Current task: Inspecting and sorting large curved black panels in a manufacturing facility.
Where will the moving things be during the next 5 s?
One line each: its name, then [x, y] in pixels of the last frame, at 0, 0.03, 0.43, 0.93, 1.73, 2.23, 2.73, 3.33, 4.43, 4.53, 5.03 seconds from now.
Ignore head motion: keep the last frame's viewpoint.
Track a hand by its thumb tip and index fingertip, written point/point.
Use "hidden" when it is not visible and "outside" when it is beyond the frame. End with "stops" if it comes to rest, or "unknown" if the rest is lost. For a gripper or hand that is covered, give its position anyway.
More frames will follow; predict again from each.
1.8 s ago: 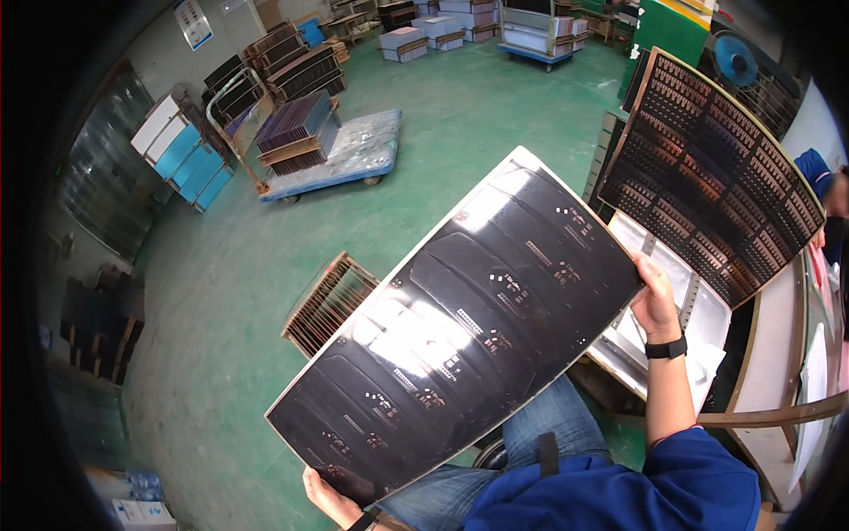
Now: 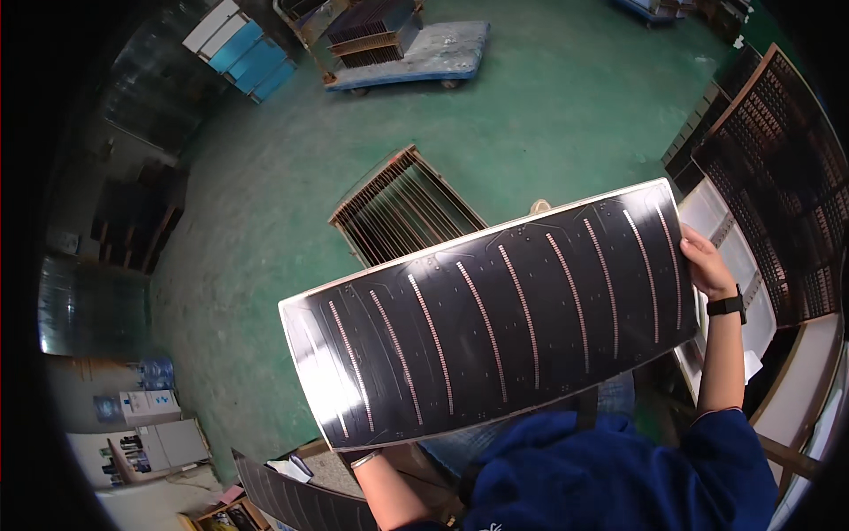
large black circuit panel: [497, 319] [496, 319] [519, 323] [519, 325] [510, 322] [505, 317] [519, 325] [525, 303] [519, 127] [496, 129] [460, 190]
left hand: [323, 390]/[336, 370] [326, 395]/[338, 376] [372, 424]/[378, 413] [485, 524]/[483, 520] outside [359, 411]/[362, 407] [309, 405]/[319, 390] [362, 399]/[351, 390] [421, 358]/[419, 347] [403, 369]/[398, 359] [396, 366]/[394, 361]
right hand: [685, 239]/[667, 223] [680, 240]/[663, 226] [647, 232]/[637, 231] [639, 230]/[629, 228] [627, 222]/[616, 221] [639, 216]/[625, 216] [721, 177]/[709, 160] [715, 184]/[684, 169] [590, 187]/[593, 161] [563, 186]/[564, 163] [506, 220]/[499, 202]

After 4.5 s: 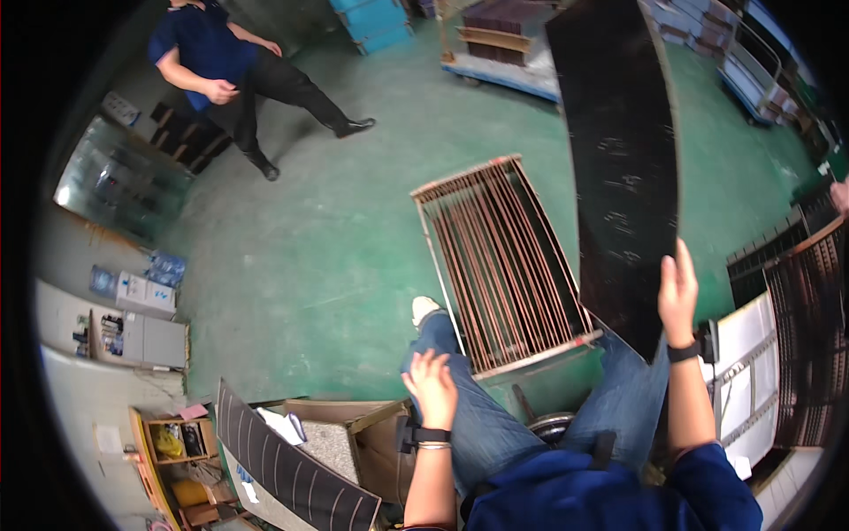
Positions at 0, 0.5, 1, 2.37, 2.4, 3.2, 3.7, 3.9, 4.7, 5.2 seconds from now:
large black circuit panel: [624, 179] [559, 219] [558, 219] [546, 232] [546, 232] hidden hidden hidden hidden hidden
large black circuit panel: hidden hidden hidden [533, 235] [533, 235] [600, 283] [629, 235] [636, 268] [598, 335] [645, 375]
left hand: [446, 370]/[445, 359] [439, 365]/[438, 359] [521, 306]/[525, 303] [567, 312]/[565, 310] [568, 311]/[567, 309] [509, 375]/[515, 356] [473, 378]/[482, 352] [444, 373]/[451, 350] [384, 359]/[386, 342] [376, 355]/[373, 337]
right hand: [668, 258]/[675, 238] [597, 266]/[596, 246] [596, 260]/[596, 242] [584, 300]/[577, 281] [587, 302]/[580, 284] [682, 269]/[667, 258] [690, 324]/[676, 300] [758, 331]/[754, 320] [732, 358]/[725, 345] [786, 344]/[783, 333]

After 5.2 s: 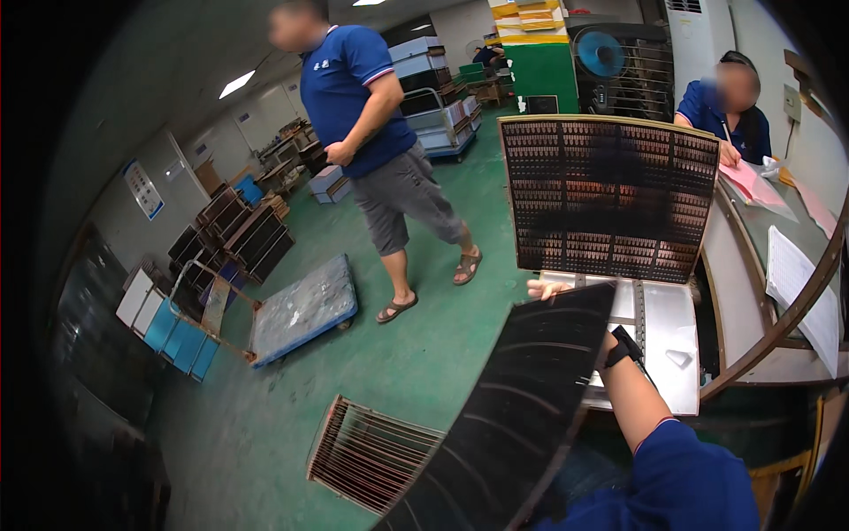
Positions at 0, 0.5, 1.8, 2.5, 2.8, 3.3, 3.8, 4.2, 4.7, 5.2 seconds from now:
large black circuit panel: [504, 445] [494, 433] [446, 465] [459, 462] [460, 456] [455, 456] [474, 487] [466, 491] [468, 489] [471, 486]
left hand: outside outside outside outside outside outside outside [493, 517]/[483, 500] [492, 517]/[483, 501] unknown
right hand: [553, 299]/[544, 298] [552, 298]/[540, 293] [540, 307]/[527, 307] [552, 282]/[523, 299] [547, 288]/[521, 297] [545, 288]/[523, 291] [519, 368]/[507, 364] stops

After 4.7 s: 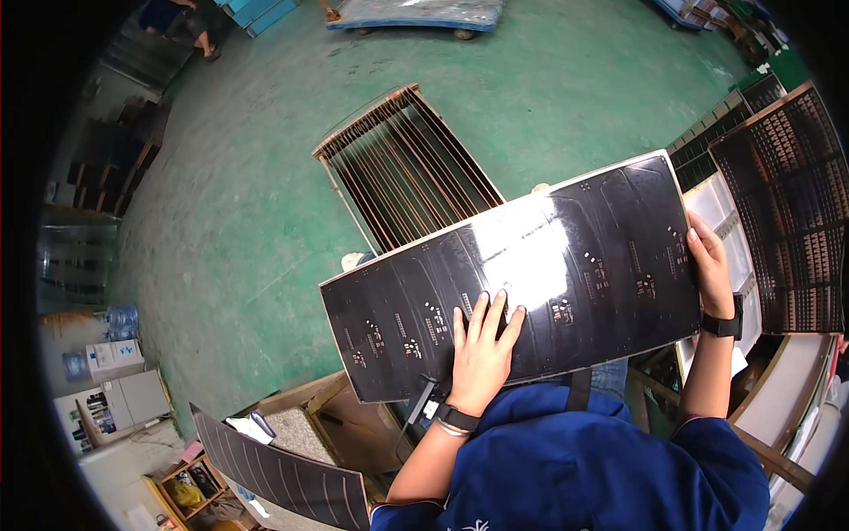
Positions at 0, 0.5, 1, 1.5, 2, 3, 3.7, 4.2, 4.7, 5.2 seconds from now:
large black circuit panel: [520, 285] [522, 283] [538, 279] [523, 265] [543, 261] [524, 96] [454, 131] [454, 138] [454, 162] [454, 162]
right hand: [689, 230]/[676, 208] [690, 230]/[677, 210] [690, 232]/[676, 212] [698, 221]/[685, 199] [755, 217]/[738, 203] [568, 162]/[570, 141] [504, 171]/[499, 150] [497, 159]/[491, 141] [484, 213]/[476, 193] [481, 217]/[480, 211]

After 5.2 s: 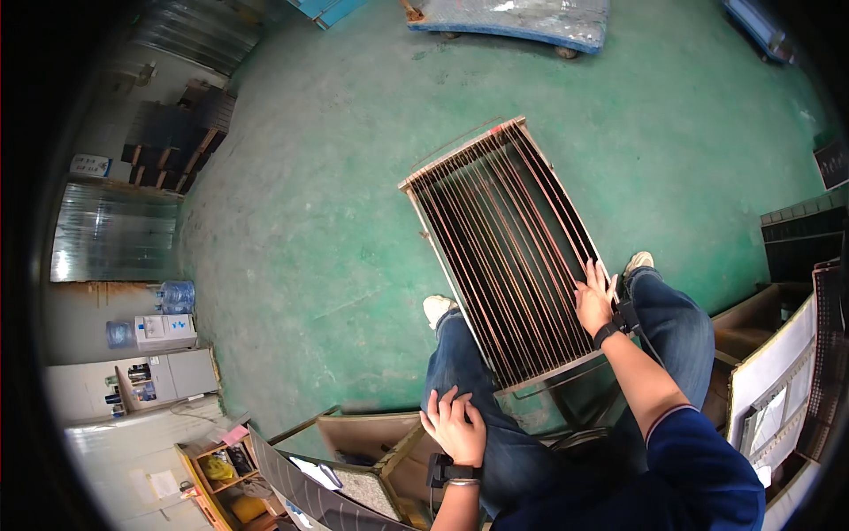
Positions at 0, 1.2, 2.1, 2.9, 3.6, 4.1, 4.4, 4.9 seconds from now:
large black circuit panel: [547, 235] [638, 378] [644, 404] [639, 467] [645, 448] [654, 435] [659, 422] [650, 400]
right hand: [580, 295]/[579, 287] [818, 355]/[819, 327] [816, 397]/[813, 367] [811, 409]/[826, 367] [813, 414]/[826, 371] [816, 414]/[826, 372] [815, 408]/[823, 364] [813, 372]/[810, 329]

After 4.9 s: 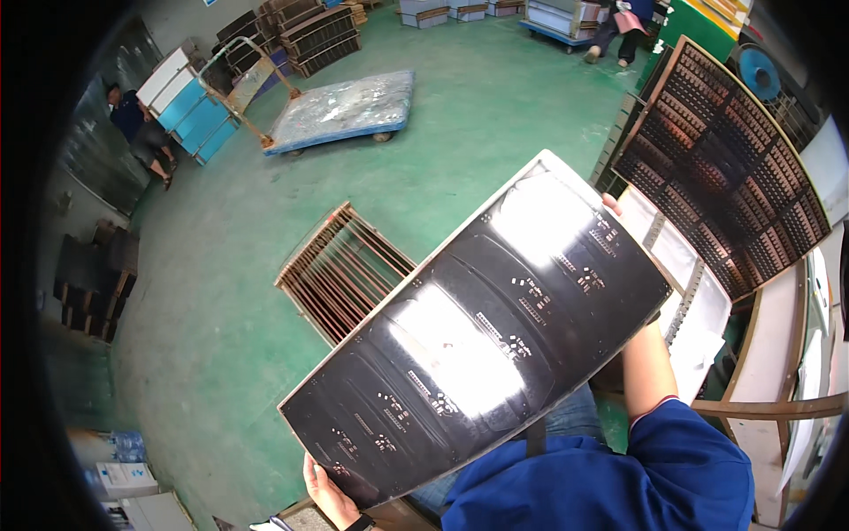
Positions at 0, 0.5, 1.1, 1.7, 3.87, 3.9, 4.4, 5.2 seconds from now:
large black circuit panel: [480, 335] [467, 383] [468, 347] [414, 199] [396, 278] [396, 278] hidden hidden
large black circuit panel: hidden hidden hidden hidden [389, 287] [389, 287] [383, 277] [362, 289]
left hand: [317, 465]/[307, 450] [293, 480]/[291, 478] [326, 456]/[330, 440] [421, 403]/[426, 389] [373, 427]/[372, 420] [373, 427]/[372, 421] [375, 421]/[374, 414] [372, 429]/[353, 398]
right hand: [615, 213]/[593, 195] [639, 199]/[623, 188] [642, 231]/[616, 205] [492, 276]/[487, 246] [437, 313]/[426, 297] [436, 315]/[426, 301] [429, 307]/[428, 306] [492, 295]/[470, 298]

